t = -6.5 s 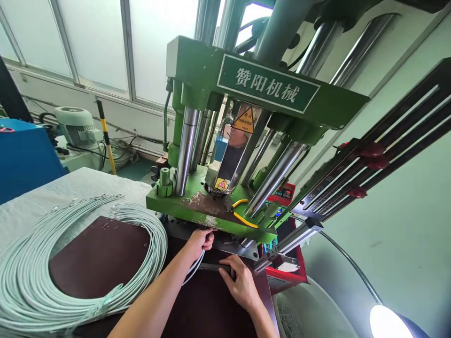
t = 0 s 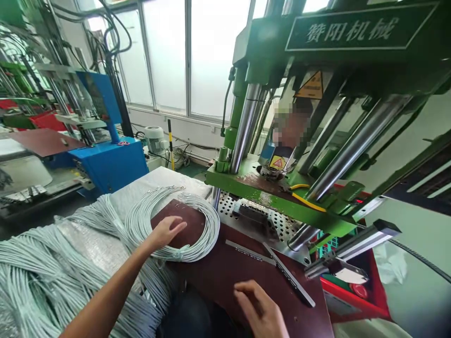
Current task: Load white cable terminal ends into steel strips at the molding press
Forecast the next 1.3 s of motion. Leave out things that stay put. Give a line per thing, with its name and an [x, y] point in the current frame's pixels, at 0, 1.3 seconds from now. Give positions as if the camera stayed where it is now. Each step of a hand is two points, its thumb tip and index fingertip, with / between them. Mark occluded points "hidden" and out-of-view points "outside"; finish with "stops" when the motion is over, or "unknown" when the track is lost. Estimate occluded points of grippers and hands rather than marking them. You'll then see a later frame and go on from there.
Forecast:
large bundle of white cables: [176, 253] outside

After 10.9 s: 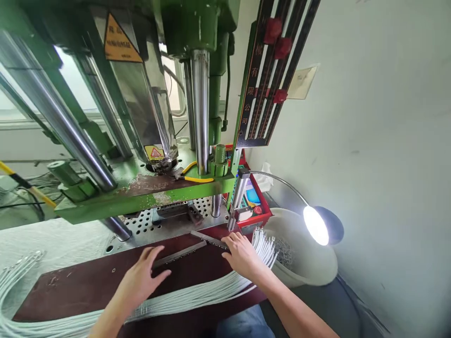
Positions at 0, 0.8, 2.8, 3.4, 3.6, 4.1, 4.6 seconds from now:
large bundle of white cables: [151, 307] [151, 307] [183, 292] [110, 312] stops
small bunch of white cables with terminals: hidden hidden hidden hidden [206, 264] [210, 263] [234, 288]
notched steel strip: [211, 240] [179, 240] [185, 237] stops
left hand: [163, 265]/[162, 253] [169, 257]/[166, 255] unknown
right hand: [224, 253]/[222, 244] [200, 256]/[201, 246] [239, 299]/[236, 257] [228, 279]/[226, 266] [224, 271]/[222, 257] [234, 261]/[230, 256] [247, 288]/[242, 286]

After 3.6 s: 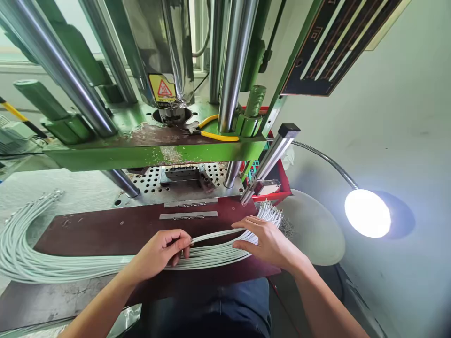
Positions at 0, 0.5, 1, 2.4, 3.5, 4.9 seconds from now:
small bunch of white cables with terminals: [215, 235] [220, 235] [244, 263] [192, 245] [193, 251] [223, 278]
left hand: [193, 241]/[188, 253] [193, 251]/[193, 242] [174, 252]/[181, 253] [179, 255]/[168, 266] [178, 263]/[170, 262] [205, 321]/[199, 313]
right hand: [235, 245]/[233, 230] [248, 237]/[244, 231] [259, 266]/[253, 262] [206, 243]/[206, 242] [208, 251]/[209, 251] [262, 223]/[259, 227]

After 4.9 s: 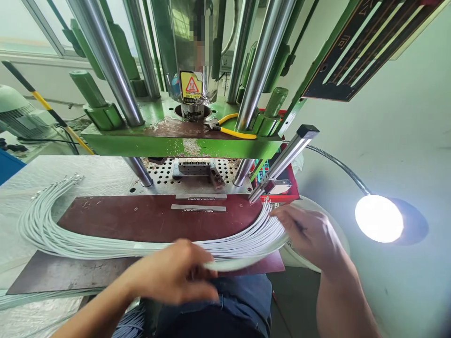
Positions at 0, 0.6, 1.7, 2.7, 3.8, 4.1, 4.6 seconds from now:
small bunch of white cables with terminals: [236, 263] [260, 267] [249, 259] [243, 281] [239, 274] [245, 271] [251, 271]
notched steel strip: [199, 207] [199, 207] [199, 207] [199, 207] [238, 230] stops
right hand: [276, 217]/[271, 221] [262, 225]/[237, 229] [247, 236]/[245, 232] [228, 252]/[220, 250] [242, 232]/[232, 223] [245, 238]/[235, 227] [248, 237]/[238, 226]

